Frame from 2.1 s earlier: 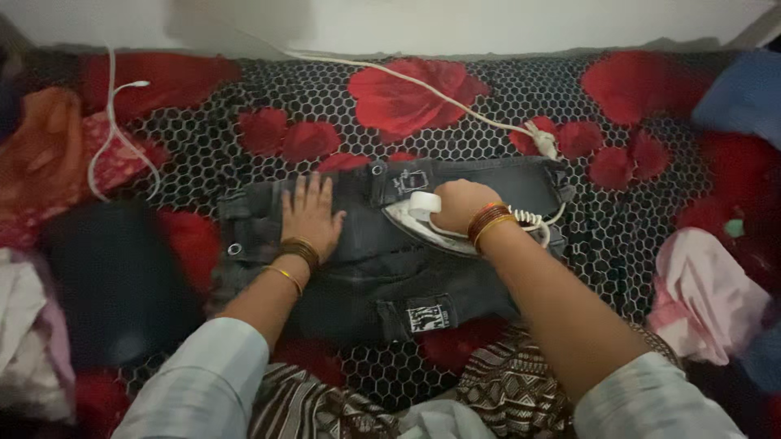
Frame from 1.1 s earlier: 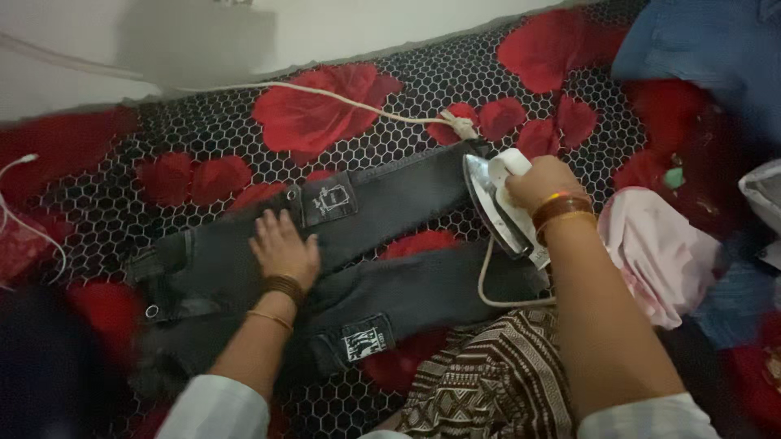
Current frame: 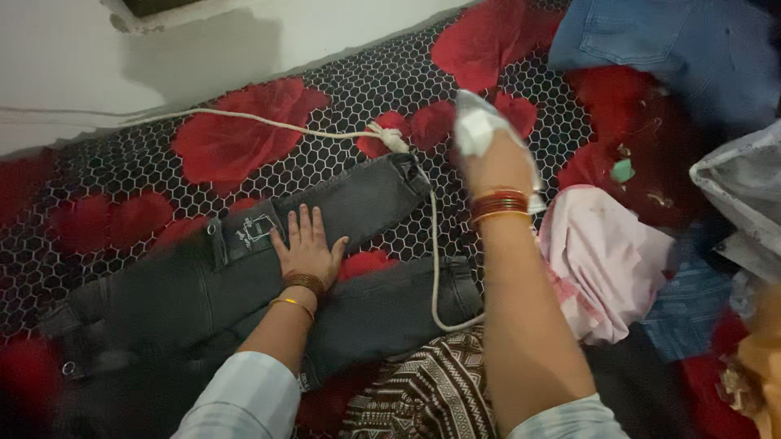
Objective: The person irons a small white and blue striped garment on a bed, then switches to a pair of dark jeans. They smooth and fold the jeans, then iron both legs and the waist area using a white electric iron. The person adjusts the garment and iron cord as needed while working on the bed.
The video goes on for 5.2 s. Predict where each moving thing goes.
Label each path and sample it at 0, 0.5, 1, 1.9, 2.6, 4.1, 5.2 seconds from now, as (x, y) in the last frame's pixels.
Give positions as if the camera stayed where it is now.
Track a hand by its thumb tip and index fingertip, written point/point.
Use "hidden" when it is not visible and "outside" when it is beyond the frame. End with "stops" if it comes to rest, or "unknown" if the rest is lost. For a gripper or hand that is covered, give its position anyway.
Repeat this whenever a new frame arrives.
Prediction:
white electric iron: (491, 144) (516, 168) (497, 180) stops
dark grey jeans: (238, 299) (238, 299) (234, 314) (167, 280) (191, 272) (188, 290) (183, 254)
left hand: (342, 240)/(314, 208) (338, 241)/(310, 208) (169, 260)/(151, 230) outside (195, 278)/(189, 277) (160, 288)/(167, 290) (202, 257)/(200, 261)
right hand: (477, 149)/(495, 138) (472, 161)/(485, 148) (312, 211)/(316, 172) (247, 180)/(244, 139) (425, 267)/(430, 263) (436, 219)/(422, 202) (390, 191)/(404, 163)

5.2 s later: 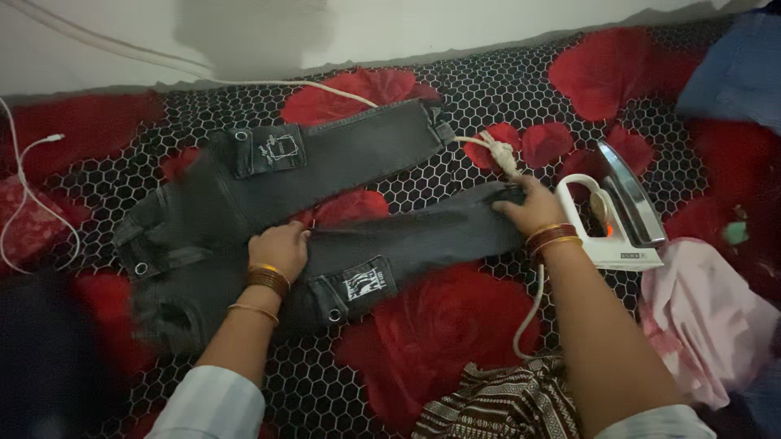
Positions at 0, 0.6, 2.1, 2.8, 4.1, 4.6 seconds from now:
dark grey jeans: (275, 226) (286, 236) (326, 238) (340, 236) (303, 236) (285, 237)
left hand: (306, 233)/(300, 236) (347, 239)/(334, 217) (538, 211)/(528, 179) (552, 189)/(539, 173) (395, 233)/(381, 221) (355, 215)/(349, 215)
right hand: (499, 205)/(516, 179) (570, 205)/(583, 202) (556, 199)/(558, 194) (559, 187)/(557, 188) (545, 196)/(546, 179) (471, 212)/(471, 202)

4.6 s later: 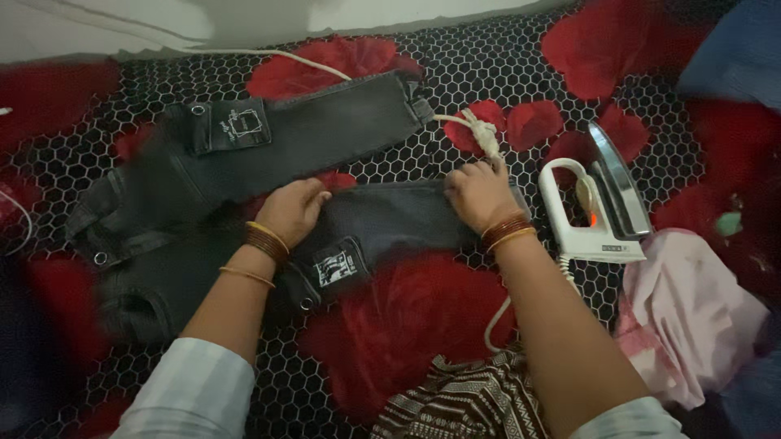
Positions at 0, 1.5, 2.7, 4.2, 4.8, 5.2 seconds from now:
white electric iron: (598, 205) (598, 205) (598, 205) (622, 191) (430, 261) (394, 244)
dark grey jeans: (250, 217) (256, 219) (276, 220) (259, 220) stops
left hand: (325, 195)/(320, 194) (342, 199)/(331, 203) (413, 243)/(402, 208) (409, 254)/(399, 208) (331, 209)/(335, 187) (332, 217)/(322, 192)
right hand: (450, 193)/(451, 182) (512, 168)/(513, 159) (528, 226)/(525, 217) (573, 190)/(587, 171) (426, 226)/(440, 226) (393, 231)/(409, 221)

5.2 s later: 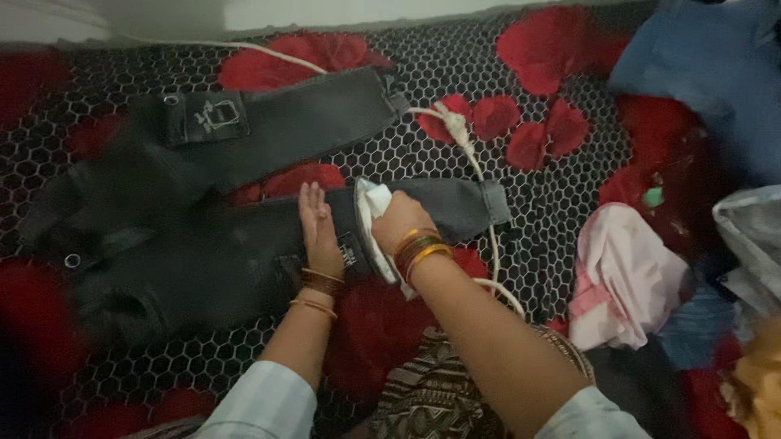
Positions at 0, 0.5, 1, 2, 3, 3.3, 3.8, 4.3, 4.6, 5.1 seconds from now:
white electric iron: (381, 232) (377, 234) (379, 204) (444, 196) (472, 202) (470, 218) (330, 272) (282, 244) (286, 259) (302, 252)
left hand: (319, 207)/(304, 184) (337, 207)/(326, 182) (359, 206)/(334, 179) (397, 234)/(378, 194) (423, 224)/(407, 187) (375, 206)/(373, 182) (269, 234)/(250, 196) (256, 225)/(245, 186) (274, 227)/(259, 188) (295, 231)/(275, 193)
right hand: (380, 219)/(393, 210) (377, 208)/(396, 207) (381, 186)/(395, 184) (454, 179)/(462, 172) (468, 187)/(475, 186) (457, 194)/(472, 198) (345, 248)/(358, 240) (295, 230)/(316, 221) (310, 246)/(320, 236) (321, 226)/(341, 222)

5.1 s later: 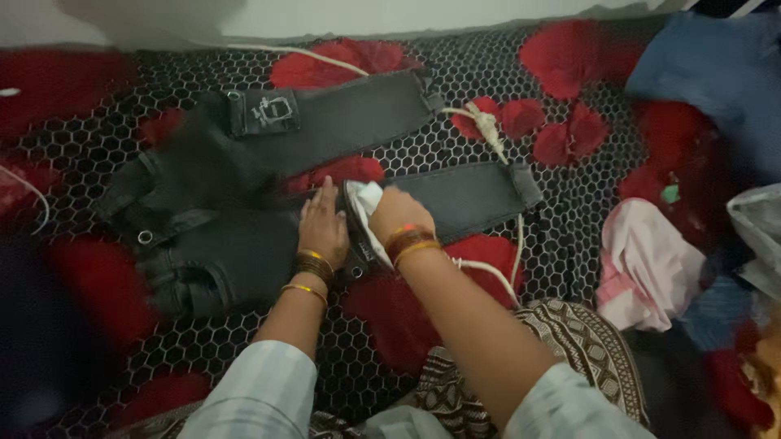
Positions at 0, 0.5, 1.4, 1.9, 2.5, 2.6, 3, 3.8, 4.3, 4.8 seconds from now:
white electric iron: (372, 219) (373, 206) (445, 188) (429, 233) (271, 256) (267, 251) (271, 257) (233, 256) (260, 305) (193, 246)
left hand: (341, 213)/(324, 176) (350, 206)/(327, 173) (403, 233)/(384, 197) (316, 223)/(307, 207) (230, 274)/(214, 211) (230, 277)/(213, 210) (212, 283)/(192, 206) (189, 284)/(153, 198) (180, 285)/(125, 197) (176, 277)/(141, 199)
right hand: (373, 205)/(388, 203) (378, 194)/(388, 188) (449, 174)/(461, 172) (417, 198)/(441, 207) (259, 224)/(288, 219) (256, 215)/(285, 211) (258, 228)/(279, 216) (217, 235)/(243, 222) (240, 280)/(264, 262) (183, 227)/(205, 212)

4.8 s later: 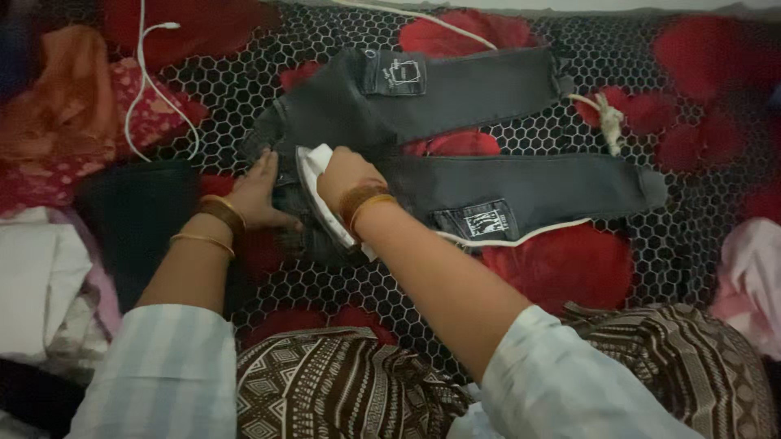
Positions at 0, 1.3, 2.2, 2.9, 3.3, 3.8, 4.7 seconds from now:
white electric iron: (330, 199) (328, 235) (362, 215) (353, 207) (353, 198) (355, 168) (503, 185)
left hand: (295, 228)/(270, 153) (258, 201)/(251, 166) (295, 160)/(253, 126) (314, 138)/(287, 122) (319, 140)/(292, 126) (320, 142)/(285, 128) (463, 213)/(438, 173)
right hand: (326, 179)/(341, 169) (325, 220)/(334, 211) (359, 197)/(373, 182) (351, 187)/(360, 180) (354, 181)/(360, 171) (346, 156)/(353, 144) (509, 170)/(507, 162)

